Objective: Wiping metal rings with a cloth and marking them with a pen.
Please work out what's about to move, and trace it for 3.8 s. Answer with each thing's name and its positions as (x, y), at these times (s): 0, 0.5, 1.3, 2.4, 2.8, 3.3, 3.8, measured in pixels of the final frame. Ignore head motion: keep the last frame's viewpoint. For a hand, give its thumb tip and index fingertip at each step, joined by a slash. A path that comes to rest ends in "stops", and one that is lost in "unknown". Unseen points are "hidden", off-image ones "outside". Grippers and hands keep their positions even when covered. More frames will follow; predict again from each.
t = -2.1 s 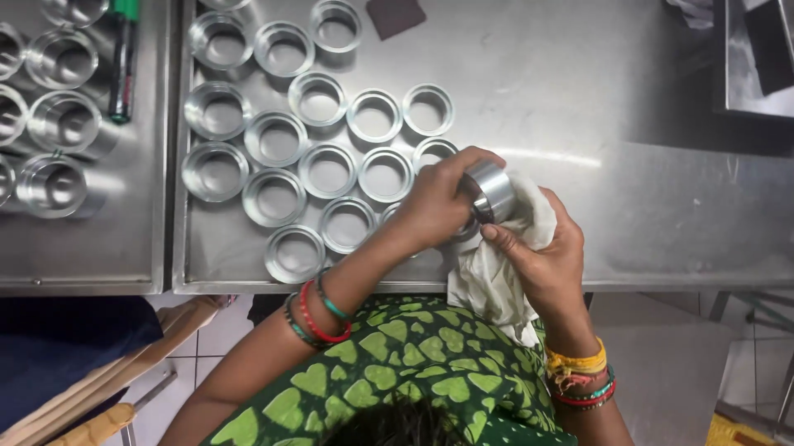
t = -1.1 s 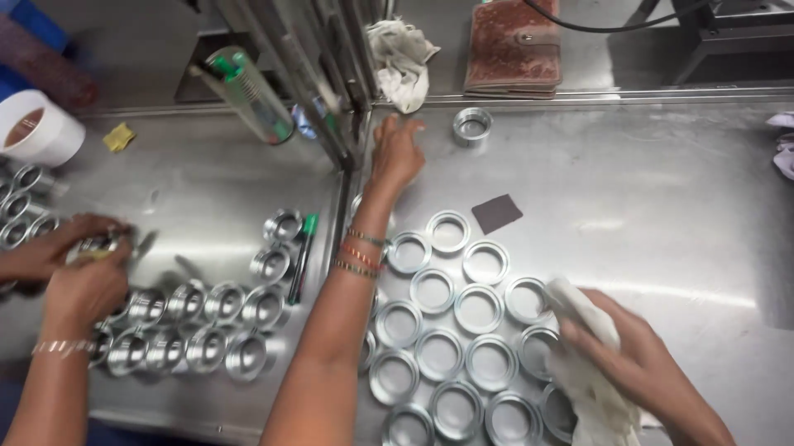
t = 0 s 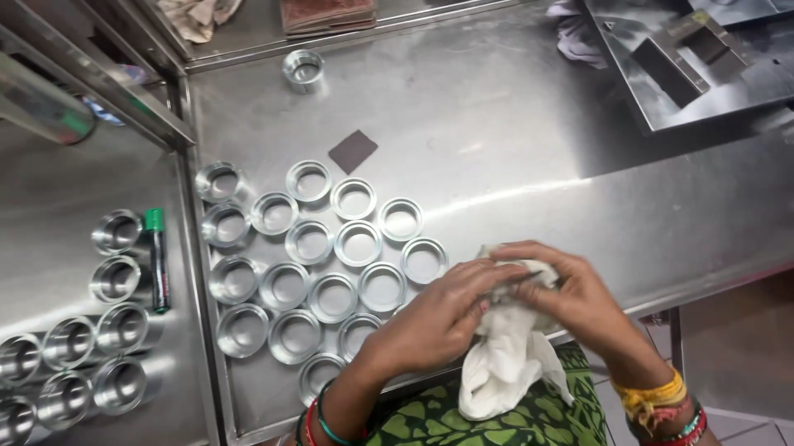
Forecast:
white wiping cloth: (506, 365) (529, 327) (521, 293) (512, 327) (470, 338) (399, 367) (399, 367)
crumpled off-white rag: (519, 275) (473, 193) (487, 130) (421, 176) (296, 108) (354, 45) (354, 45)
left hand: (482, 301)/(517, 261) (499, 348)/(509, 343) (503, 350)/(508, 331) (504, 376)/(504, 357) (464, 397)/(473, 385) (217, 361)/(205, 341) (157, 357)/(75, 362)
right hand: (525, 281)/(513, 234) (464, 234)/(457, 191) (465, 162)/(474, 116) (436, 189)/(409, 174) (329, 98)/(292, 55) (344, 186)/(330, 164) (166, 306)/(76, 234)

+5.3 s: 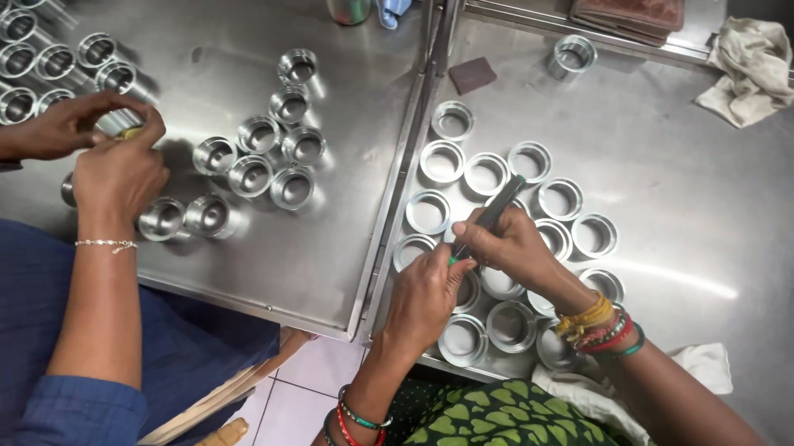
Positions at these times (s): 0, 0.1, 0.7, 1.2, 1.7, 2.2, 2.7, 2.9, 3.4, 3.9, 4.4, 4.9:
black and green marker pen: (488, 219) (507, 193) (488, 180) (567, 203) (533, 218) (500, 227) (469, 265) (483, 259) (524, 345) (541, 312) (547, 296) (555, 299)
green marker cap: (455, 259) (447, 262) (396, 281) (396, 269) (397, 258) (364, 241) (359, 237) (360, 235) (356, 234) (367, 233) (378, 249) (433, 259)
left hand: (471, 263)/(452, 260) (476, 262)/(487, 256) (393, 251)/(416, 245) (417, 264)/(432, 255) (408, 256)/(421, 247) (376, 238)/(390, 228) (370, 234)/(383, 223) (371, 234)/(383, 224) (365, 232)/(378, 222) (379, 233)/(389, 223) (397, 243)/(410, 228) (464, 272)/(458, 250)
right hand: (461, 230)/(471, 251) (494, 193)/(484, 213) (466, 176)/(473, 156) (537, 195)/(538, 178) (513, 211)/(514, 191) (470, 234)/(462, 214) (445, 267)/(437, 245) (451, 264)/(443, 247) (491, 342)/(480, 320) (499, 306)/(497, 288) (514, 284)/(521, 264) (522, 283)/(528, 261)

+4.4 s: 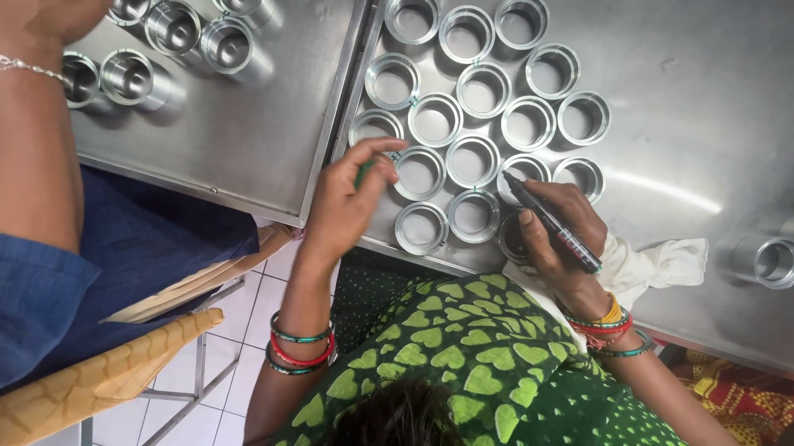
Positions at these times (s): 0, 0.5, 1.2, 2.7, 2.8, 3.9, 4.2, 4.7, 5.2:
black and green marker pen: (553, 223) (571, 217) (593, 205) (630, 120) (630, 125) (662, 192) (620, 235) (605, 269) (645, 275)
green marker cap: (365, 171) (432, 178) (415, 150) (412, 155) (411, 153) (411, 151) (412, 150) (450, 193) (515, 208)
left hand: (388, 164)/(403, 146) (463, 197)/(456, 172) (434, 170)/(445, 156) (431, 176)/(443, 165) (432, 174)/(443, 163) (413, 163)/(422, 153) (428, 172)/(441, 159) (458, 210)/(441, 147) (495, 222)/(512, 188)
right hand: (521, 211)/(531, 188) (529, 210)/(538, 185) (552, 206)/(559, 186) (593, 127)/(599, 109) (593, 129)/(596, 111) (625, 194)/(637, 176) (586, 234)/(593, 216) (554, 258)/(561, 239) (575, 271)/(582, 253)

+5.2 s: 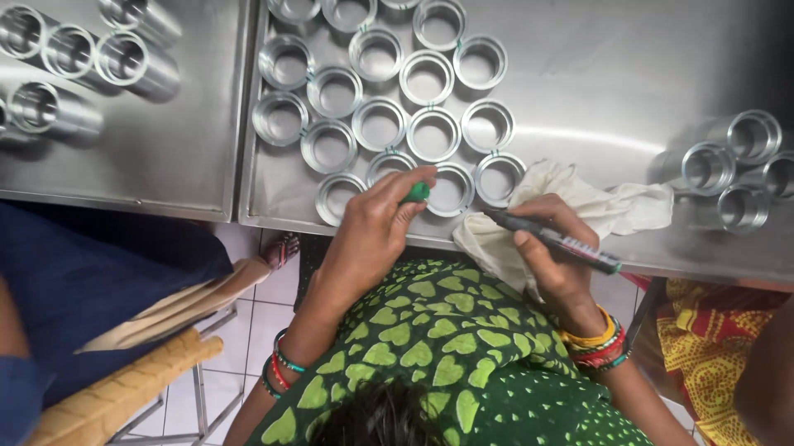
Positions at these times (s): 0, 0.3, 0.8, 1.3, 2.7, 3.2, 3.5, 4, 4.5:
black and green marker pen: (552, 240) (607, 220) (447, 170) outside outside stops
green marker cap: (417, 192) (482, 219) (370, 202) outside outside stops
metal ring: (317, 14) (317, 14) (317, 14) (317, 14) outside (127, 163) (73, 112) outside outside
metal ring: (349, 7) (349, 7) (349, 7) (349, 7) (386, 22) (201, 168) (155, 127) (79, 70) (79, 70)
metal ring: outside outside outside outside outside (186, 107) (146, 61) (79, 10) (79, 10)
metal ring: (439, 24) (439, 24) (439, 24) (439, 24) (439, 24) (439, 24) (439, 24) (439, 24) (379, 23)
metal ring: (375, 55) (375, 55) (375, 55) (375, 55) (375, 55) (375, 55) (375, 55) (375, 55) (305, 50)
metal ring: (427, 78) (427, 78) (427, 78) (427, 78) (427, 78) (427, 78) (427, 78) (427, 78) (370, 87)
metal ring: (287, 62) (287, 62) (287, 62) (287, 62) (44, 112) (8, 185) outside outside outside
metal ring: (280, 118) (280, 118) (280, 118) (280, 118) (158, 173) (90, 226) (63, 174) outside outside
metal ring: (329, 146) (329, 146) (329, 146) (329, 146) (329, 146) (329, 146) (329, 146) (329, 146) (256, 144)
metal ring: (341, 199) (341, 199) (341, 199) (341, 199) (341, 199) (341, 199) (341, 199) (341, 199) (280, 200)
left hand: (424, 204)/(433, 167) (456, 226)/(471, 150) (435, 203)/(431, 106) (283, 46)/(276, 10) (203, 170)/(194, 130) (96, 193)/(74, 175) outside (336, 221)/(324, 168) (280, 190)/(277, 161)
right hand: (516, 239)/(520, 218) (519, 210)/(523, 203) (461, 171)/(459, 163) (388, 35)/(384, 11) (391, 8)/outside (197, 153)/(170, 150) (150, 111)/(123, 101) (414, 73)/(396, 49) (395, 80)/(374, 64)

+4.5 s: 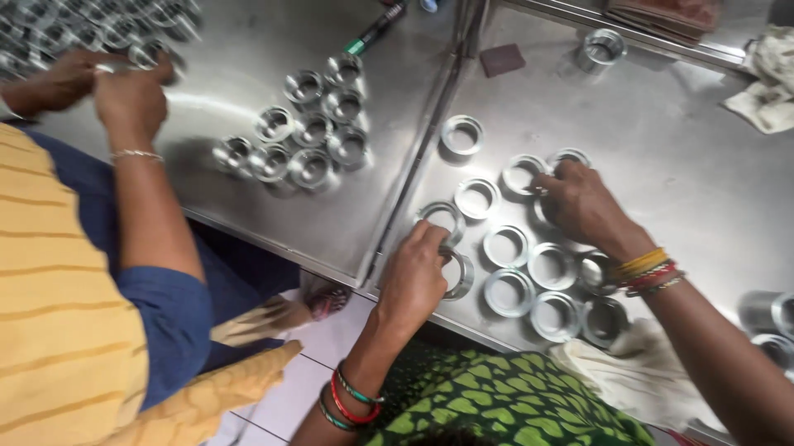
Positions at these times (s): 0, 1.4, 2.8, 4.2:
metal ring: (462, 136) (462, 136) (293, 214) (259, 157)
metal ring: (631, 239) (631, 239) (425, 148) hidden
metal ring: (476, 198) (476, 198) (329, 243) (300, 157)
metal ring: (551, 266) (551, 266) (394, 187) hidden
metal ring: (598, 271) (598, 271) (438, 204) hidden
metal ring: (440, 224) (253, 167) (253, 167) hidden
metal ring: (453, 273) (293, 179) (293, 179) hidden
left hand: (439, 263)/(445, 240) (434, 200)/(435, 175) (321, 235)/(309, 217) (479, 291)/(476, 255)
right hand: (548, 201)/(534, 186) (551, 164)/(544, 150) (435, 195)/(402, 189) (561, 308)/(569, 298)

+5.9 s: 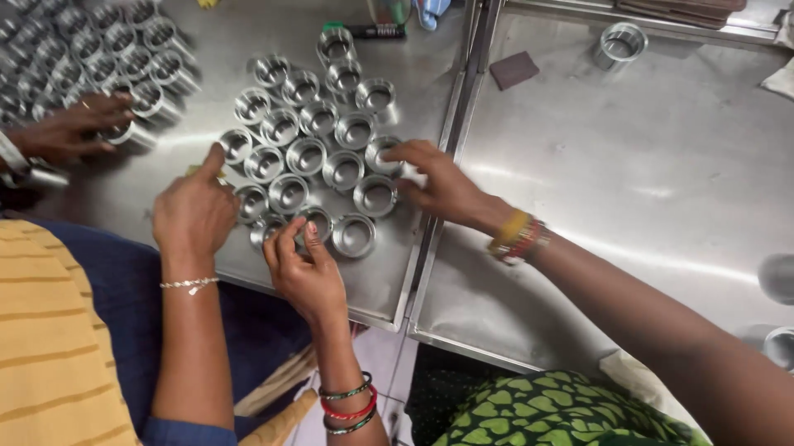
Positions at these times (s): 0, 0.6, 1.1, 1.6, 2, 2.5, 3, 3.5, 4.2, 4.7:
white wiping cloth: (645, 384) (645, 384) (670, 375) (657, 331) (622, 377) (566, 384) (582, 444) (598, 414) (589, 402) (622, 424)
metal ring: outside outside outside outside outside outside (768, 360) (752, 413) (722, 409) (745, 383)
left hand: (318, 226)/(309, 221) (628, 312)/(646, 310) (732, 393)/(746, 379) (740, 265)/(716, 290) (650, 301)/(673, 264) (741, 419)/(717, 420) (741, 389)/(778, 389) (761, 443)/(759, 423) outside/(753, 428) (752, 391)/(776, 368)
right hand: (405, 189)/(390, 161) outside outside/(779, 389) outside outside/(679, 411) outside outside (765, 427)/(793, 394) (740, 402)/(783, 390) (772, 418)/outside

